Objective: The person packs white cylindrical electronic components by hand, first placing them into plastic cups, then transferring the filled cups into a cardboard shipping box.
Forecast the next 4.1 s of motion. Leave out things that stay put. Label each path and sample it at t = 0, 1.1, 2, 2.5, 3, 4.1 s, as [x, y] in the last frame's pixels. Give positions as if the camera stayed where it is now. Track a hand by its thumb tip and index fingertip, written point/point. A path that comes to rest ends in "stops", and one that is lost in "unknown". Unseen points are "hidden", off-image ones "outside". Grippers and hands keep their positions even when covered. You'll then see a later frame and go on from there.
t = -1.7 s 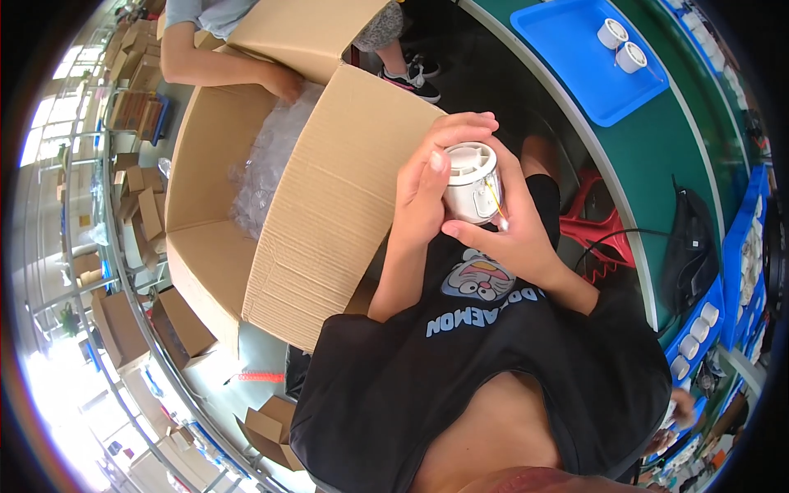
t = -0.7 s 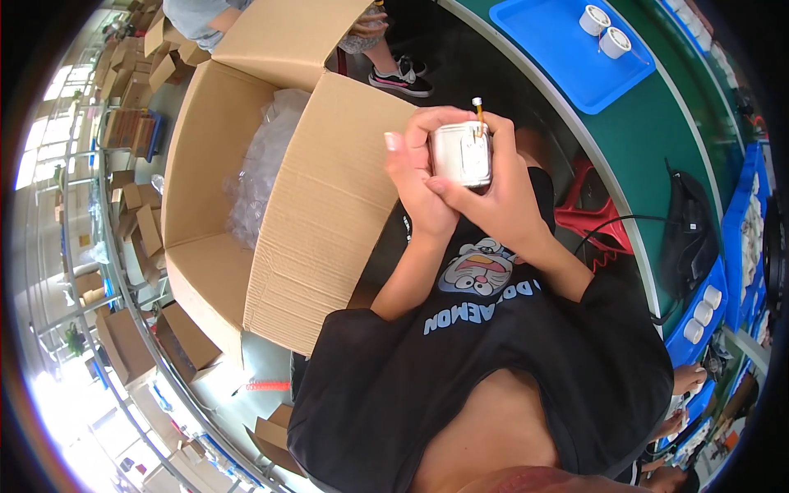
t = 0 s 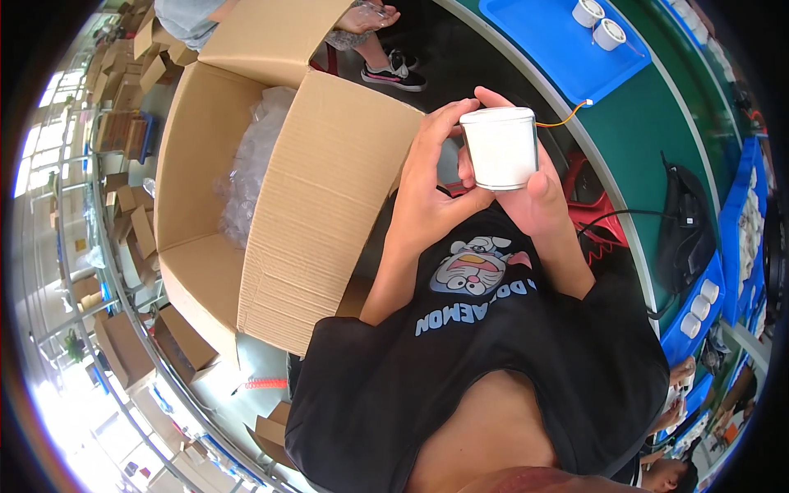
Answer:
white cylindrical wired component in clear cup: [501, 148] [487, 187] [458, 179] [561, 137] [693, 88] [703, 101]
left hand: [498, 191]/[470, 106] [491, 213]/[470, 134] [469, 203]/[461, 148] [530, 189]/[521, 117] [432, 227]/[422, 211] [444, 216]/[431, 188]
right hand: [552, 184]/[478, 99] [549, 217]/[457, 126] [507, 146]/[468, 125] [577, 144]/[551, 107] [704, 105]/[697, 74] [691, 95]/[704, 120]

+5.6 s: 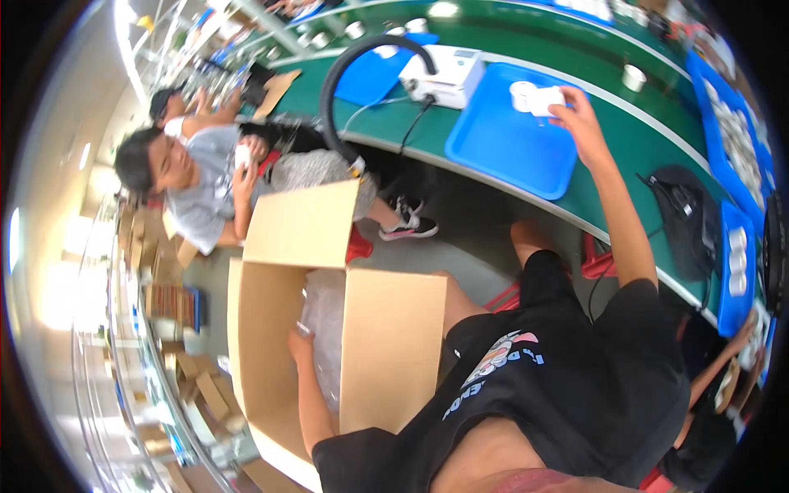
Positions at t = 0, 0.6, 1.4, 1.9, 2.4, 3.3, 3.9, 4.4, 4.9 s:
white cylindrical wired component: [547, 101] [385, 186] [441, 198] [518, 221] [485, 257] [484, 286] [490, 285] [490, 280] [491, 291]
clear plastic cup: [304, 327] [273, 438] [408, 360] [475, 305] [474, 312] [465, 319] stops
left hand: [317, 335]/[296, 326] [272, 453]/[266, 429] [397, 373]/[381, 336] [492, 319]/[463, 295] [485, 325]/[465, 302] [482, 328]/[456, 302] [490, 325]/[470, 308] stops
right hand: [549, 105]/[552, 89] [389, 171]/[383, 190] [456, 198]/[445, 192] [545, 220]/[528, 218] [510, 248]/[494, 257] [499, 267]/[486, 275] [503, 256]/[490, 282] [507, 257]/[491, 276] [502, 265]/[491, 284]

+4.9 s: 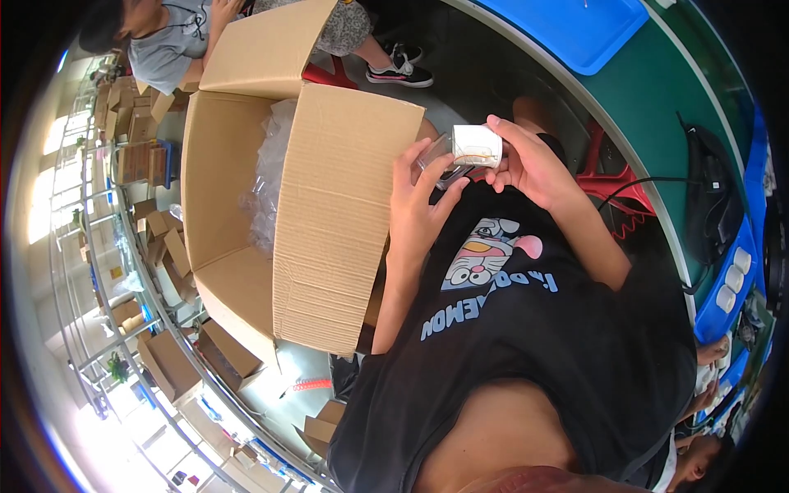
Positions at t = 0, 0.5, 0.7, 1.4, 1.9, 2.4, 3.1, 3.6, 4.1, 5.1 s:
white cylindrical wired component: [477, 145] [475, 150] [474, 153] [501, 170] [497, 172] [483, 175] [484, 171] [482, 168] [498, 162] [476, 156]
clear plastic cup: [443, 161] [441, 163] [439, 170] [474, 193] [482, 184] [477, 181] [482, 174] [481, 170] [498, 163] [477, 158]
left hand: [465, 185]/[452, 157] [462, 186]/[454, 168] [464, 193]/[450, 173] [498, 216]/[483, 175] [510, 214]/[475, 154] [511, 206]/[466, 157] [514, 194]/[470, 152] [514, 190]/[463, 152] [528, 176]/[486, 126] [447, 145]/[489, 126]
right hand: [499, 117]/[479, 136] [499, 139]/[479, 139] [504, 159]/[481, 127] [526, 184]/[505, 136] [531, 192]/[510, 121] [515, 177]/[489, 132] [541, 182]/[508, 139] [541, 159]/[498, 136] [564, 152]/[523, 127] [509, 168]/[493, 102]

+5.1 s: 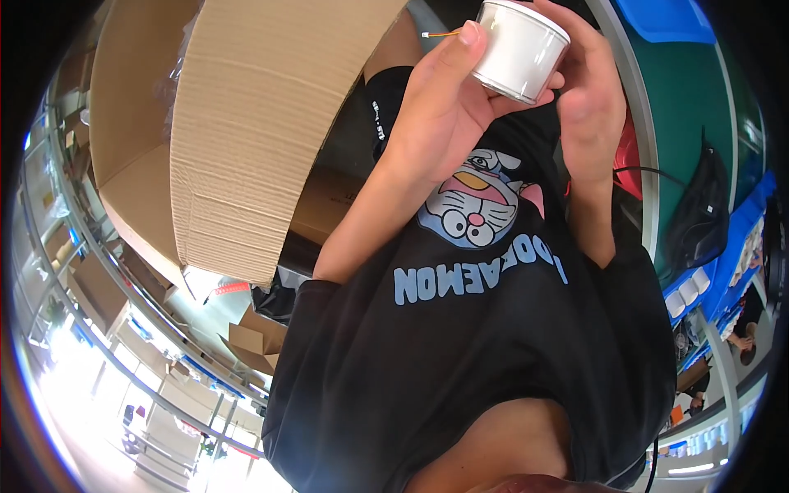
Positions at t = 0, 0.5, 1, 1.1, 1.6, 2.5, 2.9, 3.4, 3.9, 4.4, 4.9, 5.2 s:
white cylindrical wired component: [520, 51] [533, 50] [569, 48] [592, 43] [661, 80] [671, 67] [669, 63] hidden hidden hidden hidden hidden
clear plastic cup: [519, 54] [532, 53] [567, 52] [589, 46] [658, 80] [668, 68] [665, 63] hidden hidden hidden hidden hidden
clear plastic cup: hidden hidden hidden hidden hidden hidden hidden hidden hidden hidden [185, 116] [157, 132]
left hand: [467, 20]/[527, 25] [463, 28]/[525, 50] [529, 41]/[533, 32] [537, 27]/[564, 38] [598, 29]/[618, 52] [585, 18]/[614, 45] [563, 27]/[581, 53] [461, 32]/[462, 22] [160, 119]/[166, 107] [221, 94]/[200, 102] [205, 97]/[187, 105] [138, 128]/[157, 125]
right hand: [572, 91]/[550, 0] [531, 114]/[599, 28] [545, 89]/[595, 25] [564, 90]/[618, 31] [612, 102]/[666, 60] [651, 84]/[648, 48] [654, 80]/[667, 64] unknown

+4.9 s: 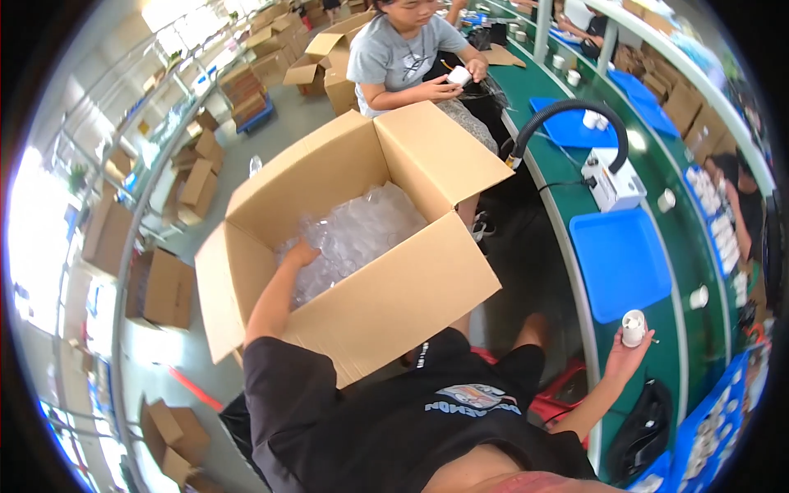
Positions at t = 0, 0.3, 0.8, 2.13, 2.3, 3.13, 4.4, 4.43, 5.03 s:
white cylindrical wired component: [634, 328] [621, 331] [584, 297] [540, 344] [533, 351] [563, 382] [549, 381] [549, 383] [561, 390]
clear plastic cup: [300, 244] [288, 236] [355, 303] [508, 349] [505, 354] [545, 372] [543, 383] [544, 384] [558, 392]
left hand: [321, 249]/[305, 239] [283, 218]/[290, 232] [327, 279]/[365, 272] [515, 321]/[518, 355] [513, 328]/[515, 363] [548, 384]/[551, 372] [538, 401]/[558, 369] [538, 402]/[558, 370] [562, 406]/[561, 367]
right hand: [654, 331]/[646, 318] [628, 348]/[629, 325] [576, 312]/[592, 286] [546, 354]/[551, 328] [538, 360]/[542, 334] [570, 392]/[580, 379] [562, 393]/[568, 369] [562, 393]/[568, 370] [585, 407]/[572, 377]

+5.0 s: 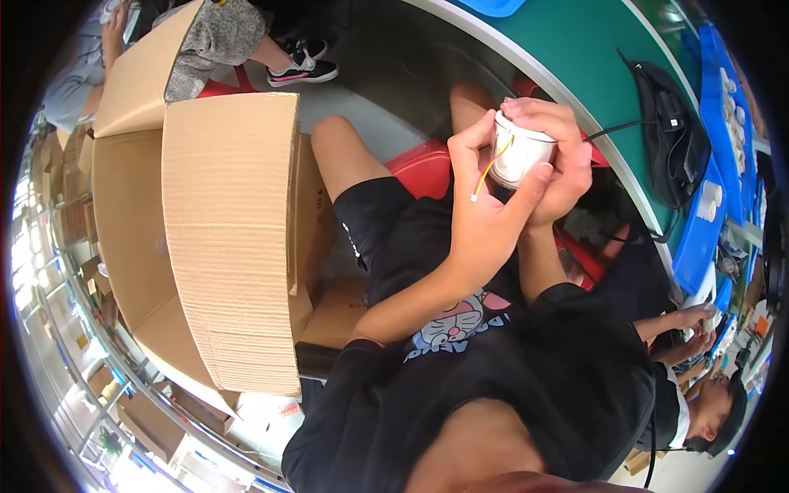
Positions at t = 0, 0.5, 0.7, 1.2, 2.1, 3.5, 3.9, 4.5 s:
white cylindrical wired component: [521, 152] [537, 145] [518, 142] [508, 140] [509, 119] outside outside outside
clear plastic cup: [520, 155] [537, 148] [516, 146] [506, 144] [505, 122] outside outside outside
left hand: [545, 170]/[492, 115] [508, 133]/[508, 106] [452, 115]/[534, 117] [431, 114]/[523, 122] [502, 165]/[464, 80] [349, 134]/[326, 154] [334, 137]/[319, 149] [363, 129]/[345, 142]
right hand: [585, 154]/[521, 118] [633, 142]/[543, 93] [623, 149]/[541, 97] [489, 180]/[532, 101] [531, 128]/[512, 87] outside outside outside

